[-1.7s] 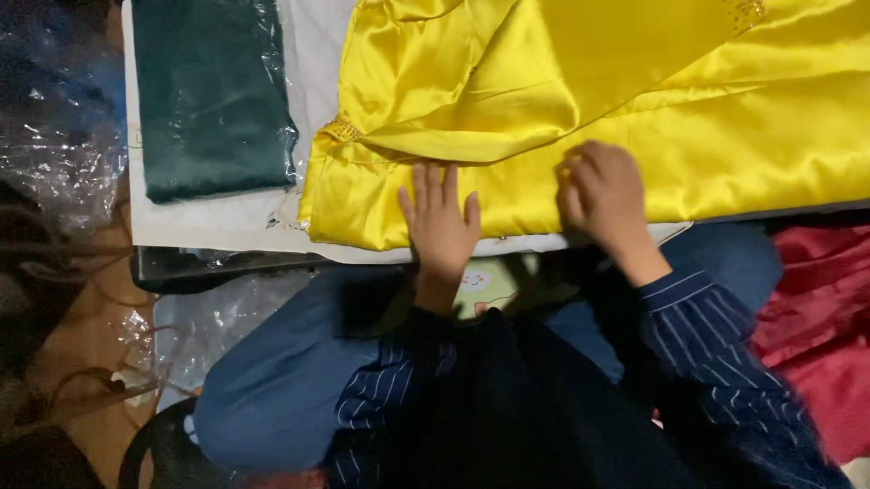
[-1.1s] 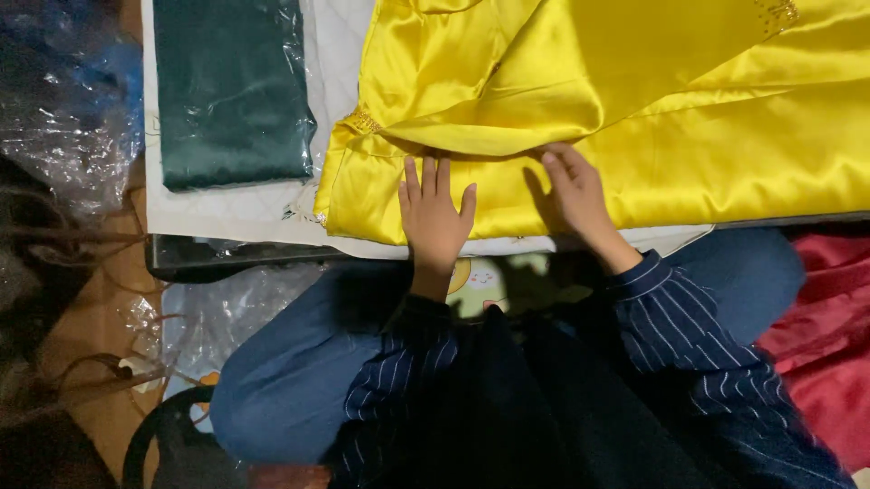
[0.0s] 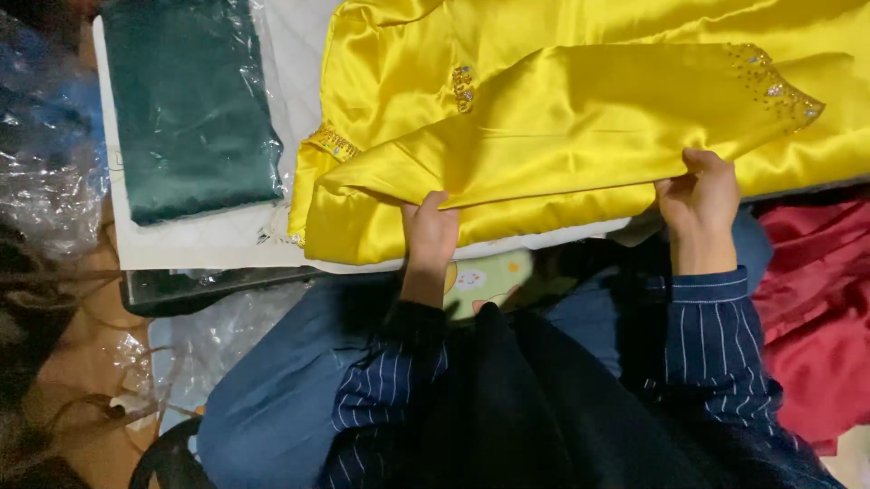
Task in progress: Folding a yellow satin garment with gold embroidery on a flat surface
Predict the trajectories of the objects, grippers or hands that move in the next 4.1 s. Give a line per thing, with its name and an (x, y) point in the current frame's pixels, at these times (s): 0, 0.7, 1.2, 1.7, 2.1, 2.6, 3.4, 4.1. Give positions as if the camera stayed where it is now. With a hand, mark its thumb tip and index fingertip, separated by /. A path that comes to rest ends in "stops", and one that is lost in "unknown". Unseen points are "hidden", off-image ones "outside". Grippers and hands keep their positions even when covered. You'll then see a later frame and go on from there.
yellow satin garment with gold embroidery: (571, 115) (597, 99) (591, 101) (594, 102) (598, 98) (596, 95) (597, 95) (590, 92)
left hand: (444, 196)/(422, 167) (532, 93)/(516, 39) (539, 150)/(527, 71) (586, 196)/(601, 115) (579, 193)/(566, 125) (537, 151)/(518, 94) (595, 150)/(596, 100) (653, 134)/(656, 85)
right hand: (692, 154)/(692, 141) (692, 52)/(725, 23) (802, 65)/(816, 46) (800, 57)/(821, 36) (556, 135)/(557, 91) (629, 90)/(661, 55) (695, 108)/(713, 73) (710, 82)/(737, 54)

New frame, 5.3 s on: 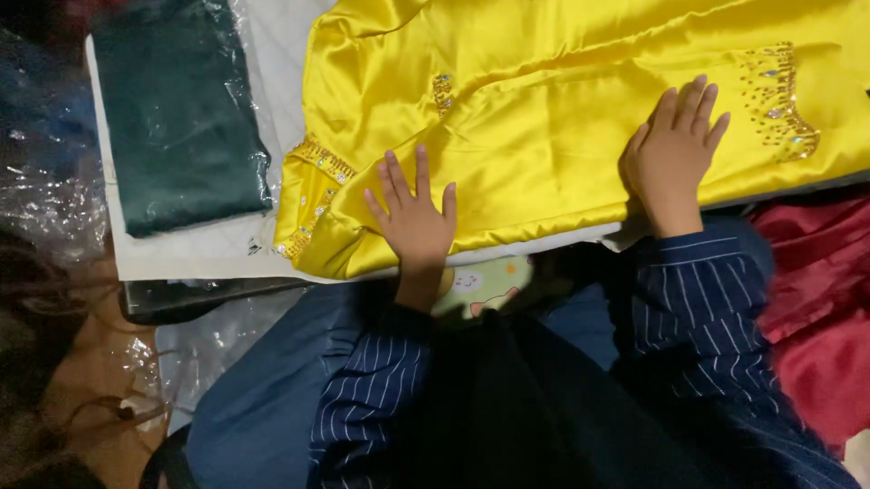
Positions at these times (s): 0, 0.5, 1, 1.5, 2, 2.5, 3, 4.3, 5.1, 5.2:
yellow satin garment with gold embroidery: (564, 115) (549, 114) (528, 120) (523, 126) (514, 128) (515, 128) (504, 128) (536, 91) (557, 107) (559, 110)
left hand: (453, 186)/(420, 149) (405, 184)/(365, 159) (374, 202)/(345, 183) (367, 220)/(340, 199) (350, 220)/(298, 210) (333, 229)/(305, 215) (374, 210)/(354, 184) (464, 157)/(456, 117) (510, 148)/(504, 104) (512, 146)/(506, 102)
right hand: (641, 129)/(676, 91) (456, 196)/(440, 158) (453, 196)/(443, 156) (455, 195)/(447, 153) (426, 253)/(405, 240) (438, 254)/(438, 250) (434, 242)/(423, 227) (514, 146)/(511, 104) (573, 128)/(575, 94) (606, 124)/(613, 88)

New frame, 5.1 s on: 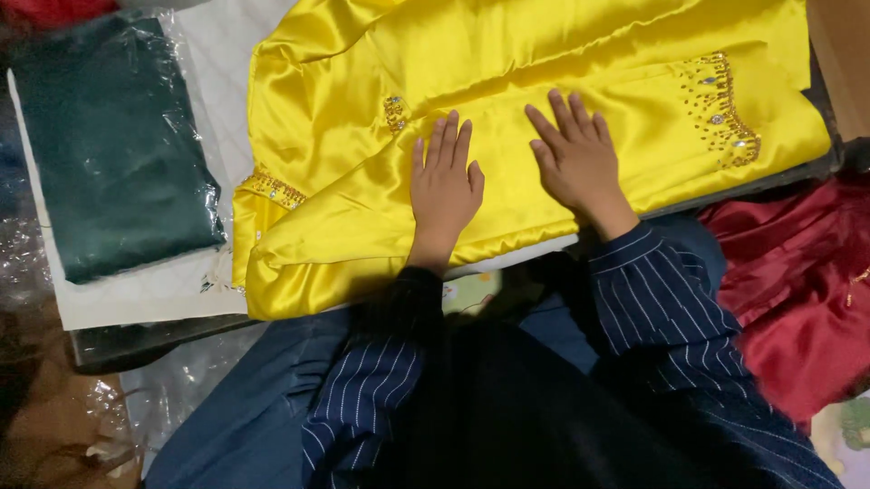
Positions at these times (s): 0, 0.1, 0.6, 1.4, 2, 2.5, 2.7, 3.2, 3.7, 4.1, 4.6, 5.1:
yellow satin garment with gold embroidery: (517, 122) (520, 124) (522, 127) (527, 113) (520, 89) (519, 91) (521, 90) (524, 95) (506, 110) (502, 119) (501, 122) (501, 113)
left hand: (474, 165)/(464, 122) (476, 163)/(466, 120) (549, 174)/(538, 130) (531, 165)/(522, 125) (523, 50)/(520, 13) outside outside (525, 117)/(523, 81) (539, 173)/(539, 133) (541, 173)/(544, 133) (541, 177)/(539, 134) (476, 165)/(447, 117)
right hand: (534, 143)/(533, 107) (567, 136)/(570, 100) (550, 146)/(559, 104) (533, 143)/(531, 105) (532, 100)/(530, 87) (555, 106)/(556, 85) (553, 107)/(557, 84) (544, 113)/(541, 78) (545, 150)/(532, 111) (583, 146)/(580, 114) (589, 110)/(609, 68) (505, 153)/(499, 116)

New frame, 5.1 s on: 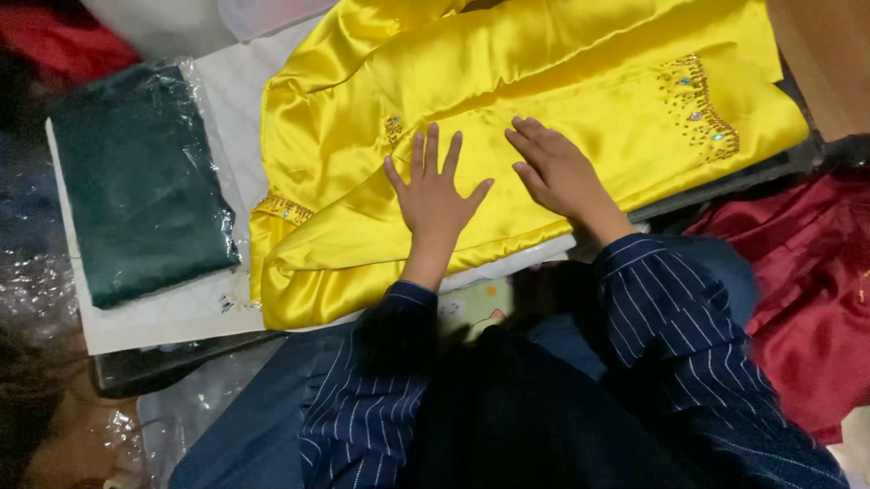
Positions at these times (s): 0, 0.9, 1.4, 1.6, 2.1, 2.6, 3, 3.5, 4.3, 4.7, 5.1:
yellow satin garment with gold embroidery: (510, 129) (500, 130) (495, 136) (496, 138) (488, 139) (493, 137) (500, 139) (512, 131) (509, 130) (509, 127) (505, 118)
left hand: (488, 180)/(458, 136) (431, 207)/(398, 165) (433, 215)/(407, 175) (408, 223)/(359, 194) (340, 225)/(311, 207) (437, 222)/(424, 184) (440, 218)/(425, 182) (530, 194)/(516, 145) (553, 164)/(551, 127) (551, 159)/(553, 120) (576, 163)/(577, 116)
right hand: (516, 167)/(508, 132) (471, 192)/(468, 150) (429, 216)/(408, 175) (430, 217)/(411, 177) (468, 167)/(475, 126) (448, 224)/(433, 184) (509, 163)/(504, 130) (522, 153)/(517, 119) (556, 143)/(559, 103) (593, 126)/(599, 91) (587, 119)/(610, 77)

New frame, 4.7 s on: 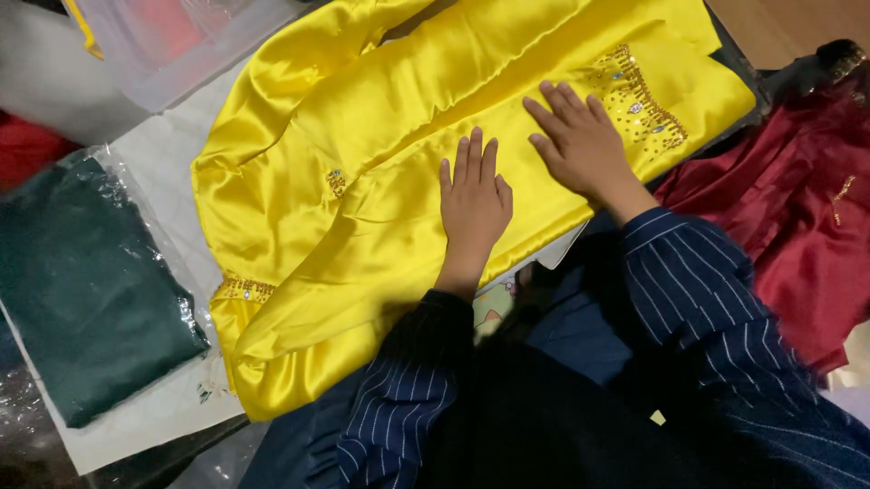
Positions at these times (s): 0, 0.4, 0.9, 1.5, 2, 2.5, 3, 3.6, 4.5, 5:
yellow satin garment with gold embroidery: (449, 156) (441, 149) (436, 151) (447, 141) (464, 141) (463, 143) (444, 157) (446, 152) stops
left hand: (499, 178)/(491, 139) (526, 176)/(515, 129) (533, 172)/(517, 128) (530, 45)/(518, 1) (501, 1)/outside (540, 41)/outside (561, 110)/(588, 84) (562, 115)/(585, 112) (560, 133)/(586, 109) (562, 122)/(577, 101)
right hand: (532, 137)/(530, 98) (524, 134)/(536, 85) (553, 126)/(565, 81) (571, 93)/(576, 90) (574, 118)/(581, 85) (567, 115)/(584, 79) (582, 120)/(599, 114) (574, 168)/(583, 161) (684, 56)/(740, 31) (707, 59)/(729, 34)

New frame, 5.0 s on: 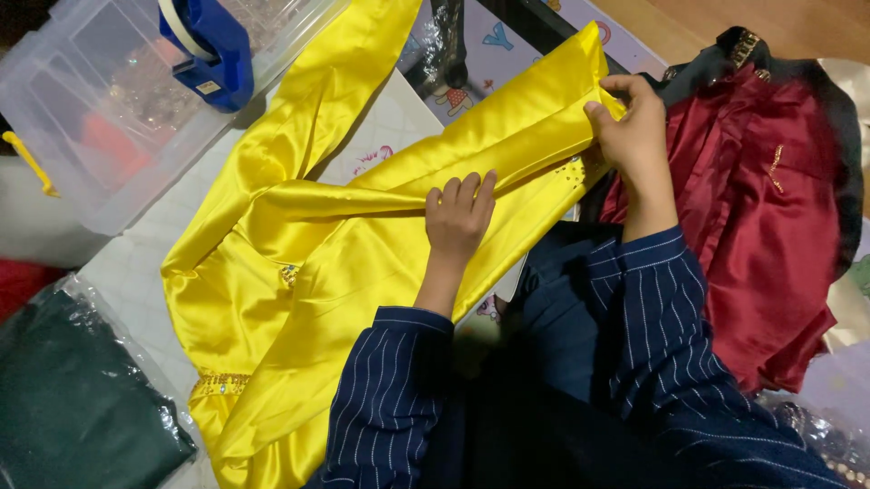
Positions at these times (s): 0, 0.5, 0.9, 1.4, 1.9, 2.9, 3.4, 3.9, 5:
yellow satin garment with gold embroidery: (383, 234) (383, 234) (382, 234) (373, 260) (381, 286) (386, 265) (380, 269) (379, 273) (393, 280)
left hand: (483, 187)/(488, 169) (495, 192)/(501, 176) (429, 208)/(410, 184) (423, 244)/(433, 222) (461, 268)/(471, 238) (528, 223)/(494, 172) (525, 213)/(511, 177) (515, 218)/(519, 185) (319, 227)/(296, 207)
right hand: (595, 109)/(607, 86) (515, 141)/(543, 83) (506, 151)/(553, 97) (506, 158)/(551, 100) (584, 126)/(585, 71) (497, 171)/(503, 129) (542, 139)/(555, 102) (509, 155)/(511, 118) (433, 256)/(404, 253)

